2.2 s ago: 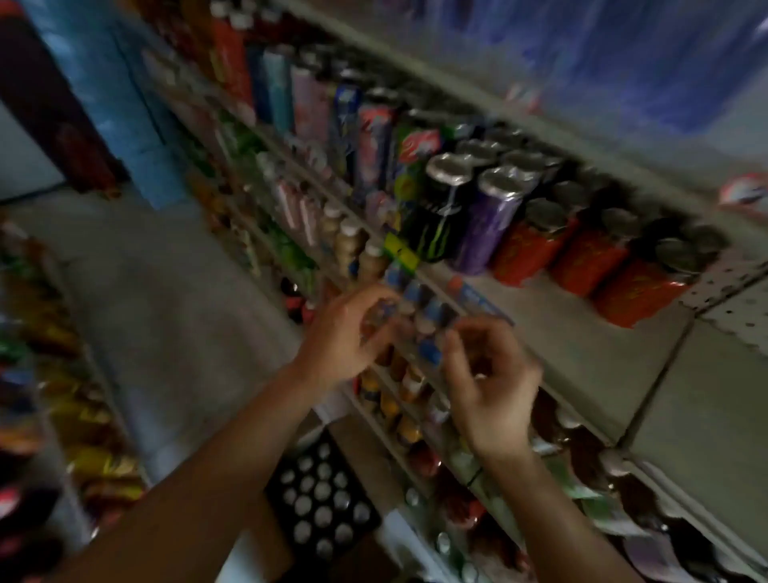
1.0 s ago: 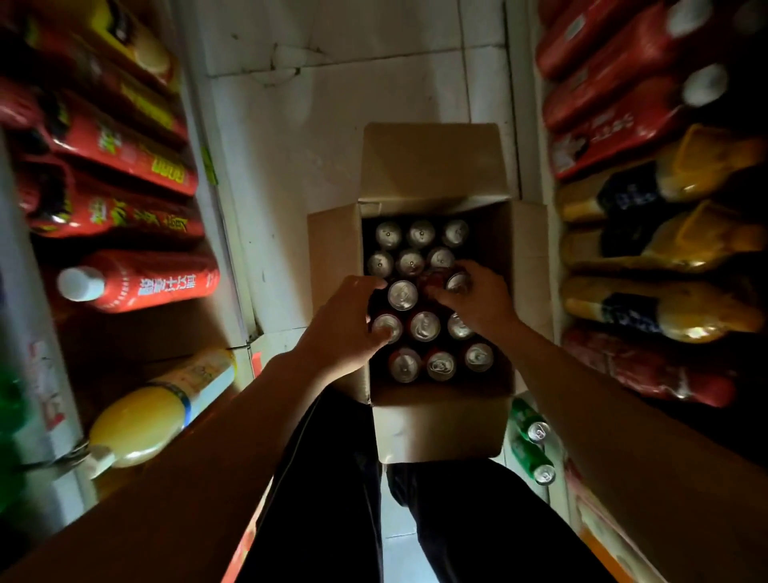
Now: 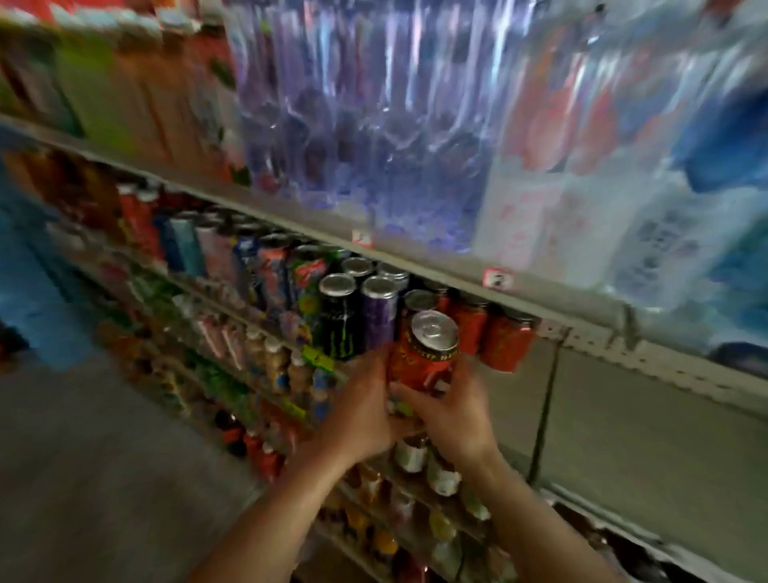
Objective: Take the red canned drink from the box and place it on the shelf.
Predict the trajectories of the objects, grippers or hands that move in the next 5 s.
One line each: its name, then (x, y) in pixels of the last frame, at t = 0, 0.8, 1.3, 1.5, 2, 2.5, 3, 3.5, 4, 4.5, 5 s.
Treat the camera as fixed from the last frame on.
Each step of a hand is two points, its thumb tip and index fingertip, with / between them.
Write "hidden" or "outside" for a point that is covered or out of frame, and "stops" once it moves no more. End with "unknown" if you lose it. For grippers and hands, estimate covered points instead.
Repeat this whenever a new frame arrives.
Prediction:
red-orange herbal tea can: (424, 355) (460, 342) stops
red-orange herbal tea can: outside outside outside outside outside outside outside outside (291, 522) (483, 381) (500, 363)
left hand: (430, 413)/(413, 361) (425, 400)/(409, 393) (423, 408)/(412, 389) (422, 407)/(410, 393) (422, 409)/(411, 392) (311, 445)/(310, 433) outside outside (311, 571)/(297, 531) (464, 430)/(434, 390) (446, 420)/(439, 390)
right hand: (395, 390)/(423, 351) (441, 373)/(466, 341) (442, 369)/(469, 348) (444, 366)/(476, 343) (444, 365)/(470, 349) (345, 457)/(350, 455) outside outside (272, 523)/(281, 500) (458, 414)/(485, 367) (483, 387)/(521, 350)

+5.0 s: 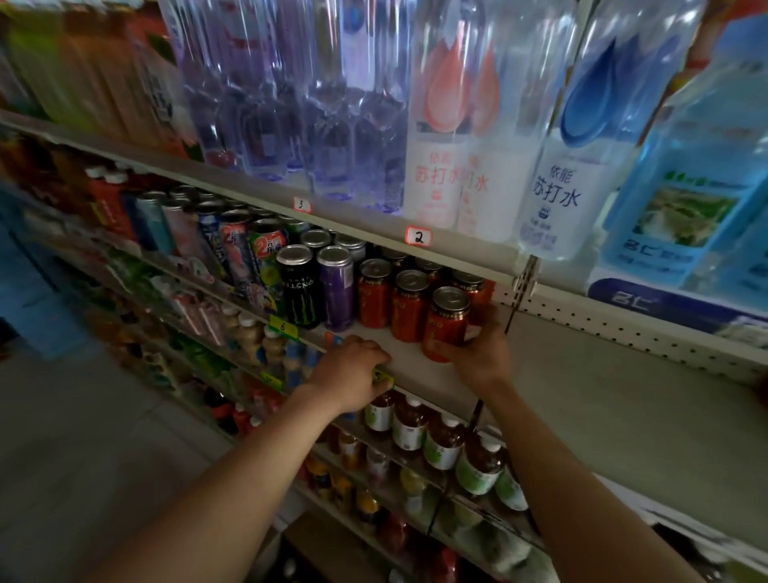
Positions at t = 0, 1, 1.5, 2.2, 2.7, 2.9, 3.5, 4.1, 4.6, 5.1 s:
red-orange herbal tea can: outside outside outside outside outside (298, 562) (339, 364) (397, 325) stops
left hand: (396, 376)/(393, 351) (267, 512)/(263, 506) outside outside outside outside/(294, 553) (359, 383)/(341, 355) (369, 380)/(365, 343) (360, 350)/(368, 344) (356, 351)/(362, 353)
right hand: (428, 345)/(466, 311) (303, 516)/(305, 504) outside outside outside (293, 561)/(295, 555) (305, 403)/(338, 358) (373, 345)/(401, 309) (370, 348)/(404, 317) (374, 361)/(412, 321)

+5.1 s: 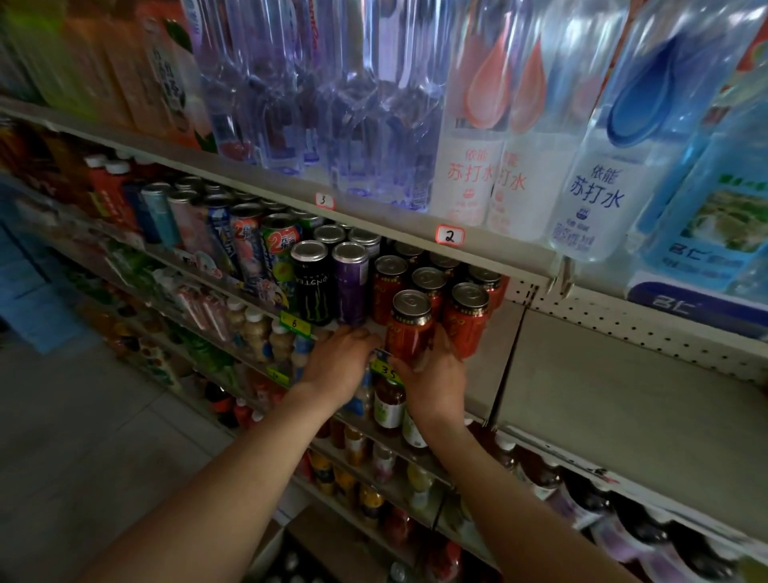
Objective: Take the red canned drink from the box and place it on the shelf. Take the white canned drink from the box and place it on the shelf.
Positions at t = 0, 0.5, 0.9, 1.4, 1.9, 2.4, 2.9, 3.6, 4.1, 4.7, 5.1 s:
red Coca-Cola can: outside outside outside outside outside (325, 566) (533, 419) (558, 348) (558, 313) stops
left hand: (372, 349)/(377, 351) (297, 527)/(295, 518) outside outside outside outside/(320, 548) (557, 446)/(507, 404) (517, 404)/(493, 378) (513, 407)/(489, 383) (494, 382)/(487, 363) (293, 579)/(292, 578)
right hand: (391, 359)/(429, 319) (338, 543)/(337, 533) outside outside outside (318, 556)/(327, 548) (507, 467)/(521, 405) (527, 377)/(561, 343) (541, 320)/(557, 314) (545, 318)/(563, 307) (327, 559)/(320, 547)

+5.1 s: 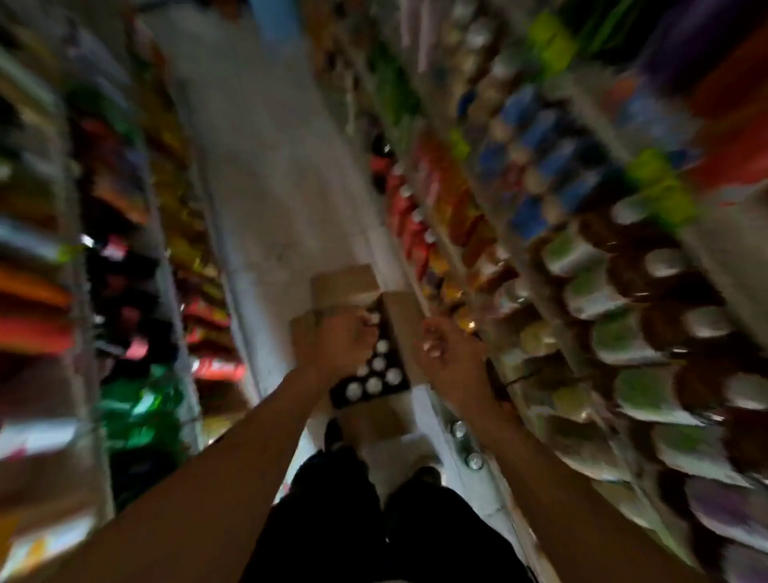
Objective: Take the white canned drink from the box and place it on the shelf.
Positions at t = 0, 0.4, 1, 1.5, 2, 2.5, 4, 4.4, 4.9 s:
red Coca-Cola can: (333, 377) (333, 377) (336, 374) (372, 305) outside outside hidden hidden hidden
left hand: (377, 332)/(376, 330) (314, 407)/(311, 406) (318, 392)/(310, 385) (376, 347)/(378, 296) outside outside (394, 359)/(388, 353) (332, 418)/(328, 409) (347, 402)/(346, 395)
right hand: (414, 340)/(413, 327) (342, 399)/(348, 379) (335, 381)/(342, 369) (370, 316)/(380, 281) outside outside (422, 385)/(422, 365) (370, 410)/(373, 397) (380, 390)/(378, 373)

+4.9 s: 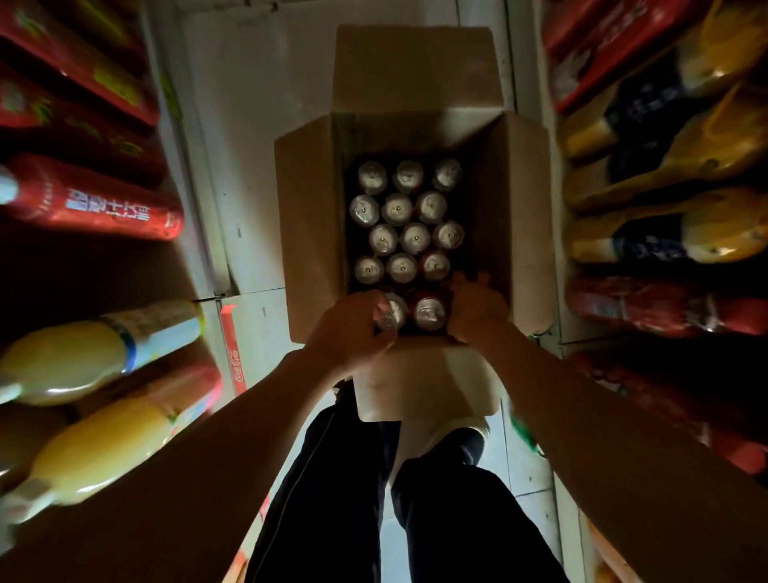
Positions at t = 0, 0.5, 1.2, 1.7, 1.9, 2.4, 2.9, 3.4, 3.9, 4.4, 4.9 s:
red Coca-Cola can: (468, 308) (508, 304) hidden hidden hidden hidden hidden hidden hidden hidden hidden
red Coca-Cola can: (430, 313) (430, 313) (430, 313) (430, 313) (430, 313) (430, 313) (430, 313) (430, 313) (428, 309) (491, 323) hidden
left hand: (391, 333)/(390, 315) (481, 367)/(464, 277) unknown
right hand: (450, 312)/(453, 277) (501, 337)/(522, 288) unknown

